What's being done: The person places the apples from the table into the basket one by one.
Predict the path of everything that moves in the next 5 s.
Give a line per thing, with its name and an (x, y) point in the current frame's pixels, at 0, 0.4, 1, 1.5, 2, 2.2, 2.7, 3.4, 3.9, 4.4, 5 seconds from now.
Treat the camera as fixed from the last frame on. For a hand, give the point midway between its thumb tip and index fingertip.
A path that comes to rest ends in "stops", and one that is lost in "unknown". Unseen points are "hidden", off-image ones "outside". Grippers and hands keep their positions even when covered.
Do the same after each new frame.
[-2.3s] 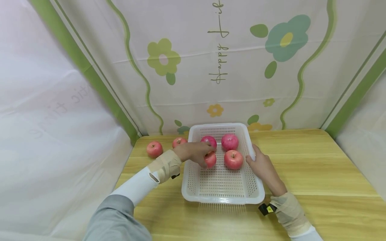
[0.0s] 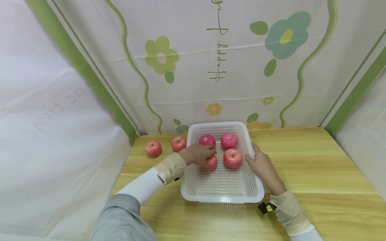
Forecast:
left hand: (212, 164) (213, 163) (210, 157) (204, 147) (194, 140) (190, 137) (179, 134) (174, 136) (176, 138) (179, 140) (182, 142)

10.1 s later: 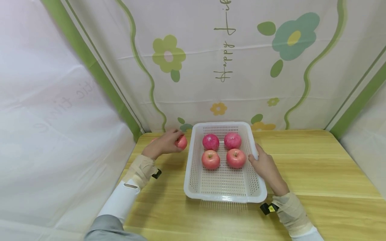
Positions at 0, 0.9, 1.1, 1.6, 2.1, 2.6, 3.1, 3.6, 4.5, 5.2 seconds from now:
red apple: (180, 142) (185, 142) (187, 143) (192, 146) (197, 151) (202, 156) (208, 162) (211, 169) (211, 178) (212, 182)
left hand: (183, 143) (188, 143) (189, 144) (195, 147) (199, 152) (207, 157) (212, 165) (214, 173) (214, 183) (215, 187)

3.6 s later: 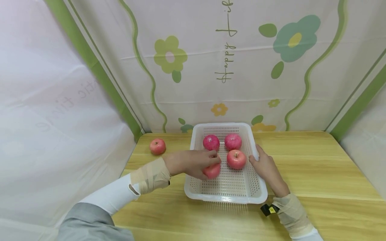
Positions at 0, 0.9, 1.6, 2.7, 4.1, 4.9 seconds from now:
red apple: (211, 169) (211, 179) stops
left hand: (214, 174) (214, 183) (215, 187) (217, 187) (194, 154) (169, 142)

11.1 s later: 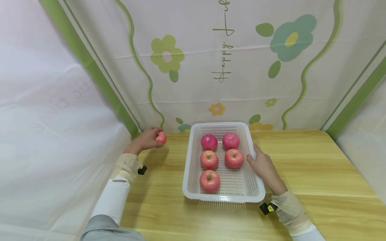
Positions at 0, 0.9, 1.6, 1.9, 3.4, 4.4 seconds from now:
red apple: (160, 138) (165, 136) (170, 136) (174, 136) (187, 137) (197, 140)
left hand: (162, 138) (168, 137) (172, 137) (177, 137) (190, 138) (200, 141)

